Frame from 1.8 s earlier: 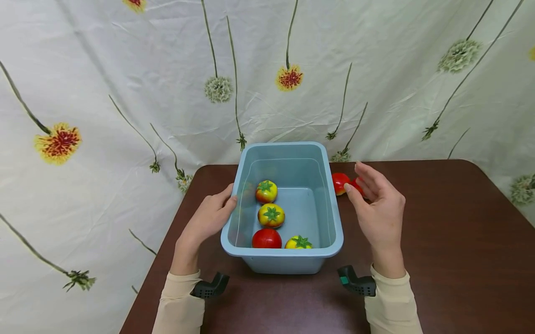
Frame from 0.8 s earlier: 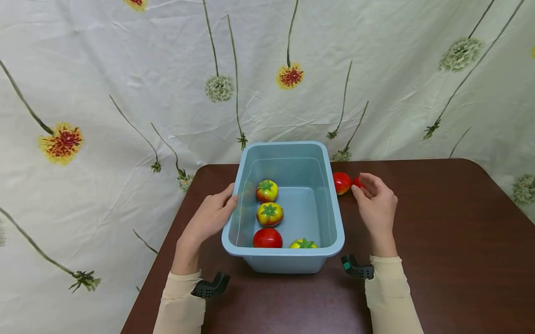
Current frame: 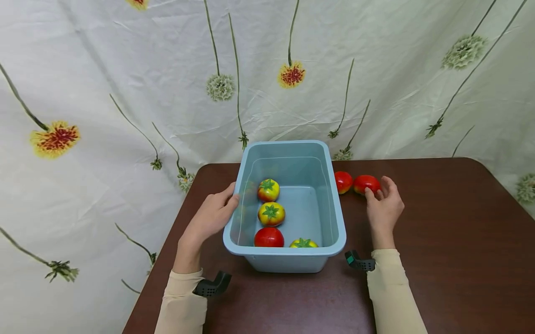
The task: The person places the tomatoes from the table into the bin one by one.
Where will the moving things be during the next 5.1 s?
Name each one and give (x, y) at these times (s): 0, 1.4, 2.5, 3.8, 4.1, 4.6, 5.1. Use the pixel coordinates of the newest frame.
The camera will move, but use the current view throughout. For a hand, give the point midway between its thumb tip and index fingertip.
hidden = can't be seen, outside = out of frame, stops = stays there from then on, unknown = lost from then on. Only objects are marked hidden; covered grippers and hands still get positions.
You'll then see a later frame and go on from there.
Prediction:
red and yellow tomato: (366, 185) (366, 185) (374, 181) (384, 150) (372, 152) (363, 157) (362, 158)
right hand: (364, 182) (363, 185) (370, 182) (377, 151) (368, 153) (360, 159) (359, 160)

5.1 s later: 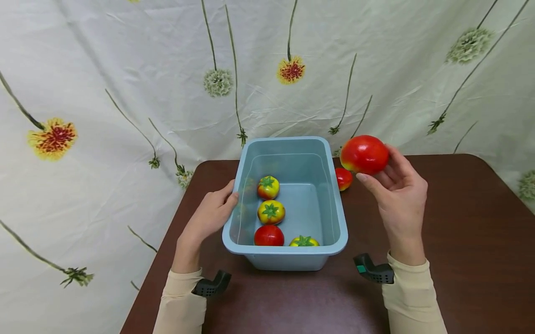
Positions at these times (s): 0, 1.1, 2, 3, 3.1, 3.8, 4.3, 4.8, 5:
red and yellow tomato: (364, 155) (343, 164) (299, 211) stops
right hand: (361, 157) (339, 164) (336, 168) (340, 167) (340, 167) (336, 172) (338, 178) stops

